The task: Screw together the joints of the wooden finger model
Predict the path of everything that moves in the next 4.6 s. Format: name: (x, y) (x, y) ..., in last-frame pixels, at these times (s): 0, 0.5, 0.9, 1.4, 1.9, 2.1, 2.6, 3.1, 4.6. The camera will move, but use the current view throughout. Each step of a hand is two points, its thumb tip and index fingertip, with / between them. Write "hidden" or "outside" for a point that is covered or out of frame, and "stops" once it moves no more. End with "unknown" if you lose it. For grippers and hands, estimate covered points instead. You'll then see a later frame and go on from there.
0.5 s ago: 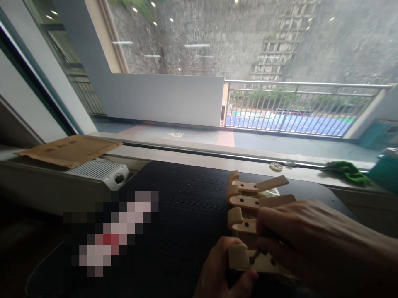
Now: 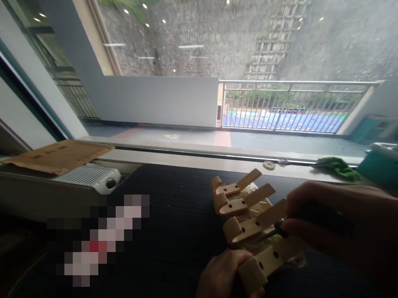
wooden finger model: (249, 223) (255, 222) (256, 225) (243, 220) (241, 227) (244, 228) (246, 226) (236, 212) hidden
black-handled screwdriver: (308, 215) (304, 269) (317, 276) (345, 271) (352, 283) (357, 274) (354, 270) (393, 233) (205, 236)
right hand: (285, 228)/(294, 229) (295, 272)/(292, 272) (308, 278)/(302, 281) (309, 258)/(309, 268) (309, 276)/(306, 285) (328, 268)/(329, 279) (328, 263)/(344, 282) (362, 212)/(375, 251) (187, 249)/(207, 244)

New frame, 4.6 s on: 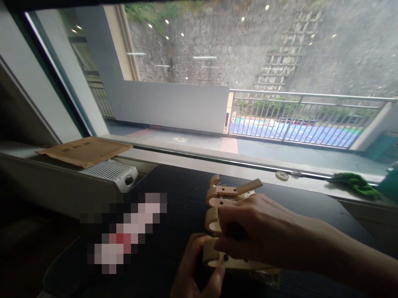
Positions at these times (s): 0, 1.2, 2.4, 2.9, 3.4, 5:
black-handled screwdriver: (234, 235) (241, 237) (239, 248) (236, 251) (231, 252) (229, 251)
right hand: (218, 245)/(235, 243) (226, 244)/(236, 245) (249, 253)/(250, 258) (254, 258)/(245, 268) (255, 255)/(248, 270) (236, 246)/(234, 256)

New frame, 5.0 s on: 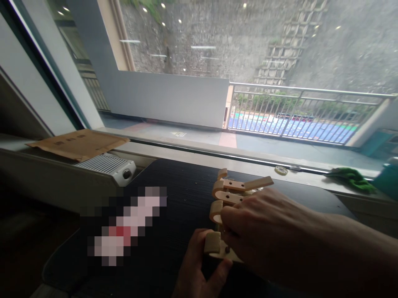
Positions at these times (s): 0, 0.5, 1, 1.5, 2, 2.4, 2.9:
wooden finger model: (234, 214) (234, 214) (241, 219) (241, 219) (237, 216) (239, 220) (236, 211)
black-handled screwdriver: (232, 243) (237, 236) (274, 238) (267, 235) (243, 240) (242, 233) (237, 243)
right hand: (239, 239)/(237, 248) (236, 234)/(246, 244) (269, 235)/(280, 248) (261, 236)/(271, 249) (243, 239)/(243, 249) (236, 228)/(242, 234) (240, 246)/(246, 249)

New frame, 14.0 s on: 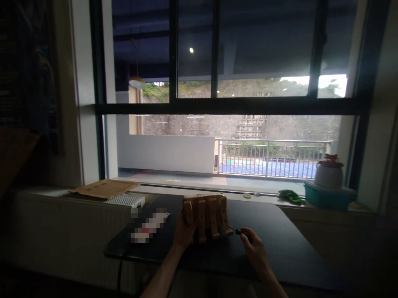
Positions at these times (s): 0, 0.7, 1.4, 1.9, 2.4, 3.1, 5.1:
right hand: (242, 232)/(240, 229) (241, 230)/(239, 224) (239, 232)/(236, 226) (238, 232)/(233, 226) (238, 231)/(233, 226) (238, 231)/(236, 230) (234, 236)/(230, 233)

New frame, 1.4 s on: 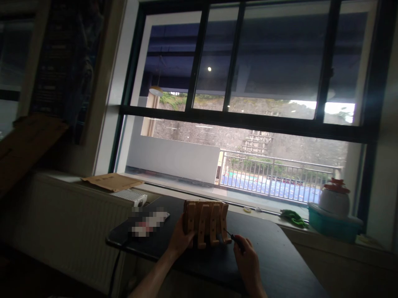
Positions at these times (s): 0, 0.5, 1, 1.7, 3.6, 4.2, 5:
left hand: (192, 230)/(186, 213) (196, 223)/(186, 210) (197, 221)/(190, 213) (195, 224)/(188, 215) (219, 217)/(221, 204) stops
right hand: (237, 243)/(234, 237) (236, 243)/(232, 237) (236, 243)/(232, 237) (236, 242)/(234, 241) (232, 246)/(228, 243) (232, 243)/(229, 245) (232, 243)/(229, 246)

